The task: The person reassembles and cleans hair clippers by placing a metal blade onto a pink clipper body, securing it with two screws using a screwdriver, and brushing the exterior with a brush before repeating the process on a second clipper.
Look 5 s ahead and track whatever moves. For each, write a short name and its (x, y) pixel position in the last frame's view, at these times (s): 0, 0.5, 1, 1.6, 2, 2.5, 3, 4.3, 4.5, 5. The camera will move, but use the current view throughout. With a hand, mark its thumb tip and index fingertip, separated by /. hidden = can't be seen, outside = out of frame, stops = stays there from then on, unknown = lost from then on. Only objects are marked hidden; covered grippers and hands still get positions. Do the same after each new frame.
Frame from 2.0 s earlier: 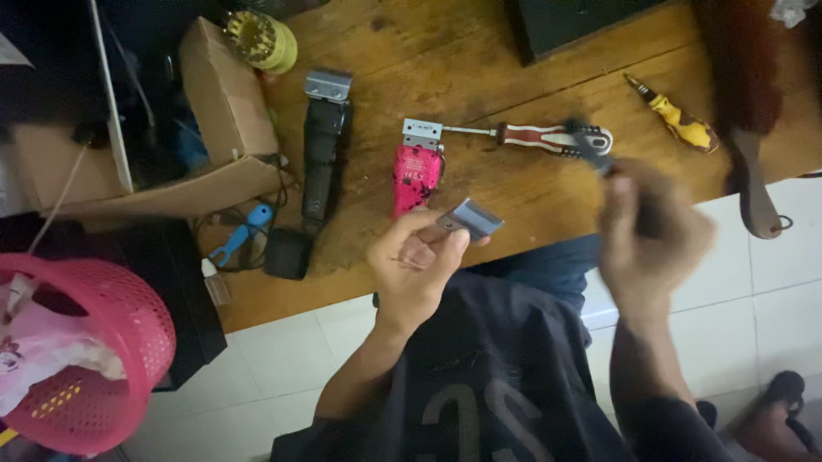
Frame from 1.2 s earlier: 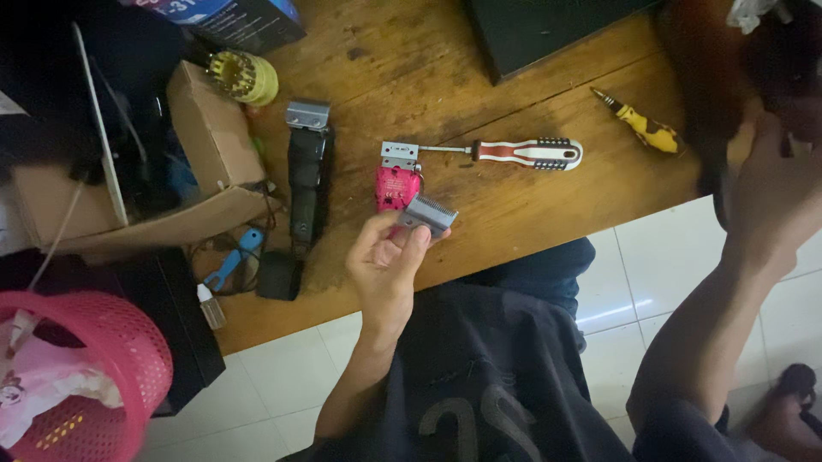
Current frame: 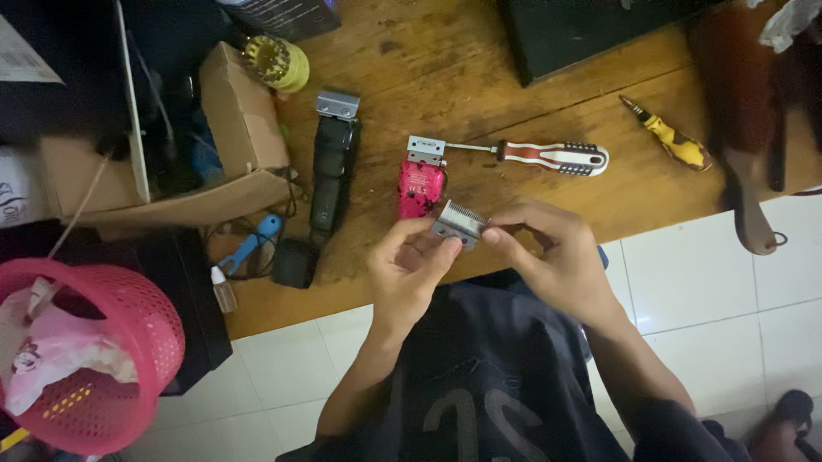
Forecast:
pink hair clipper body: (420, 189) (420, 189) (421, 199) (443, 224) (452, 227) (455, 232) (455, 231) (454, 230) (452, 230) (442, 223)
metal clipper blade: (460, 225) (483, 202) (497, 183) (483, 189) (485, 200) (484, 207) (489, 209) (487, 213) (486, 214) (481, 211)
left hand: (452, 247)/(444, 224) (444, 216)/(421, 185) (444, 218)/(392, 159) (466, 236)/(432, 189) (471, 252)/(457, 208) (474, 255)/(465, 218) (474, 261)/(469, 225) (472, 262)/(474, 227) (474, 261)/(480, 231) (465, 252)/(472, 227)
right hand: (492, 237)/(491, 224) (510, 209)/(509, 207) (522, 196)/(523, 194) (509, 202)/(513, 196) (507, 212)/(513, 187) (507, 219)/(512, 193) (516, 222)/(521, 195) (511, 226)/(519, 204) (510, 227)/(517, 205) (524, 214)/(525, 198)

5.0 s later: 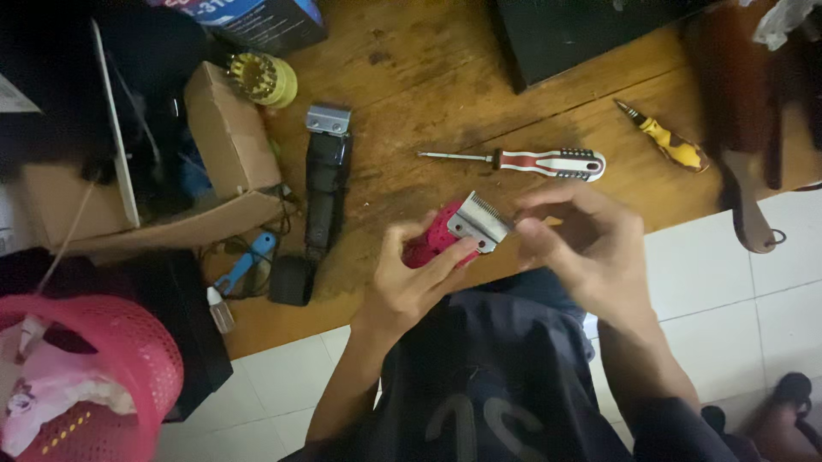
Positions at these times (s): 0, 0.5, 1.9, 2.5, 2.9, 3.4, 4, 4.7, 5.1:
pink hair clipper body: (439, 236) (436, 198) (438, 177) (437, 183) stops
metal clipper blade: (479, 222) (485, 188) (468, 162) (470, 168) (474, 167) (476, 158) (482, 153) (478, 157) (473, 159)
left hand: (465, 263)/(471, 241) (458, 224)/(474, 204) (467, 204)/(464, 171) (467, 205)/(462, 179) (465, 207)/(461, 181) (471, 205)/(468, 178) (473, 202)/(469, 171) (471, 209)/(468, 176) (470, 209)/(465, 177)
right hand: (524, 227)/(525, 209) (696, 100)/(702, 87) outside outside outside (514, 193)/(483, 162) (514, 202)/(484, 175) (564, 193)/(552, 172) (663, 155)/(689, 122)

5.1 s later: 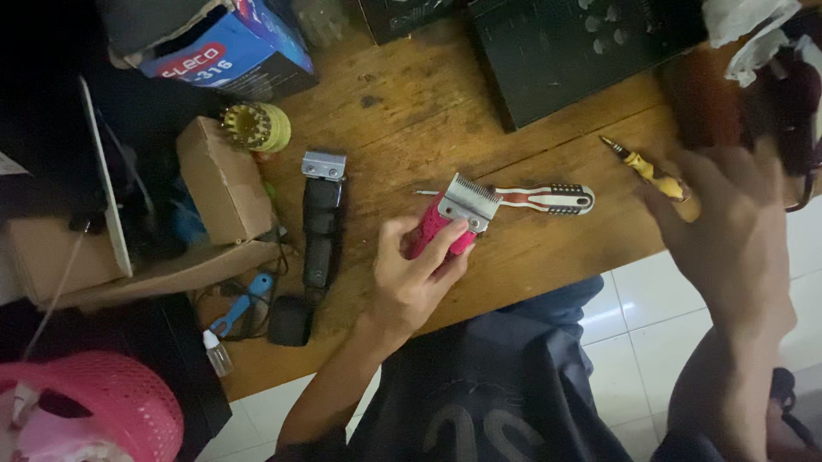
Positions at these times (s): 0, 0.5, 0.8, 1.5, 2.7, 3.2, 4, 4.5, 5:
pink hair clipper body: (438, 228) (434, 229) (434, 231) (438, 228) (437, 231) (446, 232) (444, 239) (452, 235) (466, 240)
metal clipper blade: (469, 204) (463, 201) (465, 203) (471, 204) (480, 210) (489, 213) (484, 217) (490, 214) (504, 228)
American flag pattern screwdriver: (521, 196) (521, 196) (537, 202) (691, 288) (630, 291) (630, 285) (613, 307) (619, 287) (633, 318)
small silver screw: (474, 223) (469, 220) (470, 223) (475, 223) (481, 227) (489, 232) (482, 236) (492, 233) (505, 244)
left hand: (466, 250)/(463, 224) (461, 243)/(453, 220) (463, 246)/(455, 222) (466, 245)/(462, 224) (461, 256)/(470, 231) (466, 255)/(480, 233) (467, 259)/(455, 218) (462, 251)/(440, 208) (469, 260)/(457, 218)
right hand: (646, 198)/(668, 170) (579, 231)/(599, 188) (582, 234)/(599, 196) (787, 318)/(805, 270) (756, 329)/(797, 243) (727, 341)/(768, 240) (677, 414)/(690, 287) (681, 371)/(740, 251) (663, 387)/(707, 274)

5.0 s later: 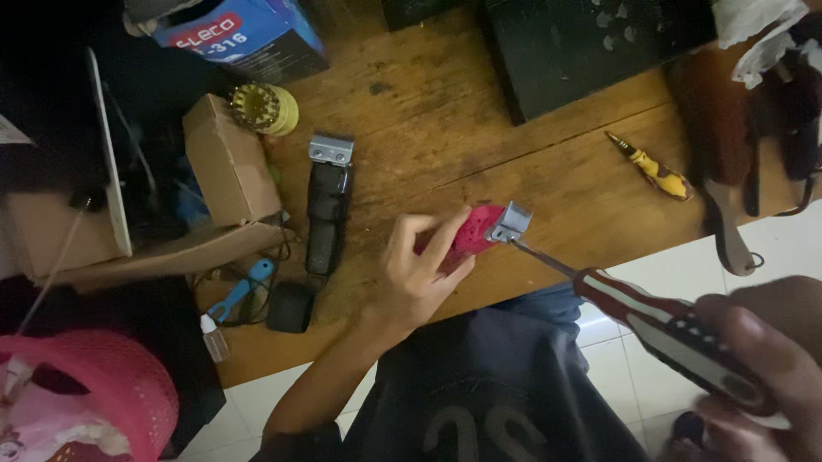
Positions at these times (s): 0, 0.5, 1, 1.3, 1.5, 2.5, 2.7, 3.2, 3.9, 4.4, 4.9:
pink hair clipper body: (471, 234) (482, 247) (433, 233) (432, 234) (431, 234) (424, 238) (436, 243) (436, 254) (465, 251) (457, 249) (444, 231)
metal clipper blade: (510, 223) (525, 237) (467, 208) (466, 208) (462, 208) (455, 214) (471, 222) (473, 235) (509, 229) (492, 232) (474, 213)
American flag pattern screwdriver: (638, 314) (599, 256) (675, 287) (671, 282) (669, 278) (644, 287) (664, 283) (667, 315) (737, 318) (750, 153) (702, 76)
small silver screw: (511, 239) (495, 228) (479, 217) (479, 219) (478, 219) (470, 223) (482, 231) (483, 243) (518, 245) (504, 245) (485, 226)
left hand: (473, 254)/(465, 211) (492, 263)/(474, 214) (468, 242)/(421, 191) (469, 244)/(423, 192) (468, 243)/(424, 193) (459, 243)/(422, 197) (459, 251)/(430, 202) (463, 264)/(433, 215) (499, 276)/(476, 204) (493, 269)/(483, 201) (480, 246)/(468, 185)
right hand: (664, 384)/(712, 274) (637, 322)/(669, 271) (707, 340)/(731, 292) (707, 339)/(726, 292) (704, 337)/(722, 290) (696, 344)/(706, 295) (709, 347)/(719, 297) (727, 363)/(734, 314) (715, 304)/(683, 287) (737, 120)/(713, 147) (684, 25)/(705, 32)

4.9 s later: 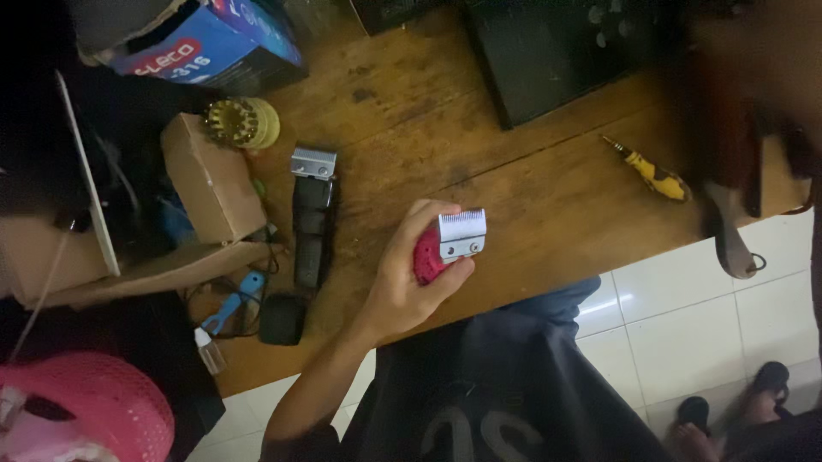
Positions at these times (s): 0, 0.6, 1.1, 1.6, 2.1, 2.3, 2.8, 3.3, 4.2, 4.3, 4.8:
pink hair clipper body: (432, 254) (421, 248) (421, 252) (417, 258) (417, 261) (417, 263) (419, 265) (429, 282) (453, 309) (463, 315) (463, 315)
metal clipper blade: (462, 235) (447, 223) (447, 223) (444, 234) (443, 236) (441, 232) (444, 233) (447, 242) (487, 303) (499, 311) (498, 308)
American flag pattern screwdriver: (708, 74) outside outside outside outside outside (637, 3) (571, 193) (624, 317) (577, 336) (579, 343)
small silver screw: (474, 248) (460, 235) (460, 235) (456, 243) (456, 247) (455, 244) (457, 244) (459, 254) (494, 320) (506, 325) (505, 322)
left hand: (470, 268)/(455, 207) (454, 255)/(436, 196) (449, 255)/(437, 200) (454, 264)/(443, 211) (458, 263)/(443, 212) (449, 260)/(428, 192) (456, 262)/(431, 189) (466, 287)/(437, 201) (496, 342)/(489, 247) (509, 354)/(505, 254) (506, 350)/(501, 254)
right hand: (689, 16)/(713, 20) (669, 16)/(700, 6) (655, 28)/(686, 9) (653, 37)/(681, 8) (652, 44)/(678, 7) (653, 48)/(676, 9) (641, 58)/(657, 11) (536, 218)/(546, 186) (556, 317)/(573, 263) (524, 350)/(535, 288) (506, 343)/(536, 294)

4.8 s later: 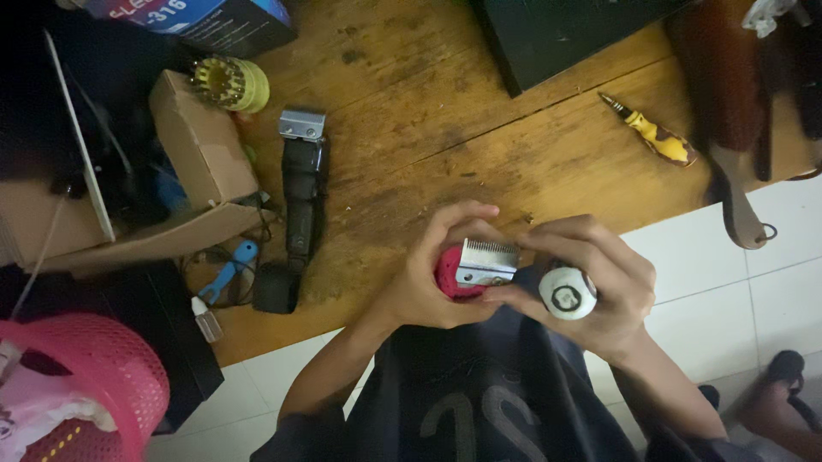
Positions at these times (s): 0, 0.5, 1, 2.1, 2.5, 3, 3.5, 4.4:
pink hair clipper body: (452, 272) (453, 273) (452, 276) (453, 286) (454, 286) (427, 269) (428, 267) (429, 274)
metal clipper blade: (487, 263) (488, 263) (485, 268) (495, 269) (489, 267) (439, 223) (451, 217) (458, 225)
American flag pattern screwdriver: (568, 293) (563, 297) (556, 306) (557, 302) (553, 300) (593, 226) (555, 240) (554, 239)
small silver screw: (495, 278) hidden hidden (507, 287) (500, 282) (452, 239) (462, 232) (468, 241)
left hand: (496, 308)/(491, 209) (500, 295)/(496, 219) (505, 295)/(502, 242) (471, 294)/(493, 236) (445, 296)/(490, 238) (397, 239)/(443, 201) (408, 223)/(454, 198) (411, 234)/(460, 206)
right hand: (495, 296)/(524, 245) (494, 289)/(529, 243) (497, 292)/(522, 244) (484, 291)/(528, 240) (488, 300)/(523, 239) (563, 220)/(572, 183) (529, 250)/(537, 216) (538, 250)/(539, 219)

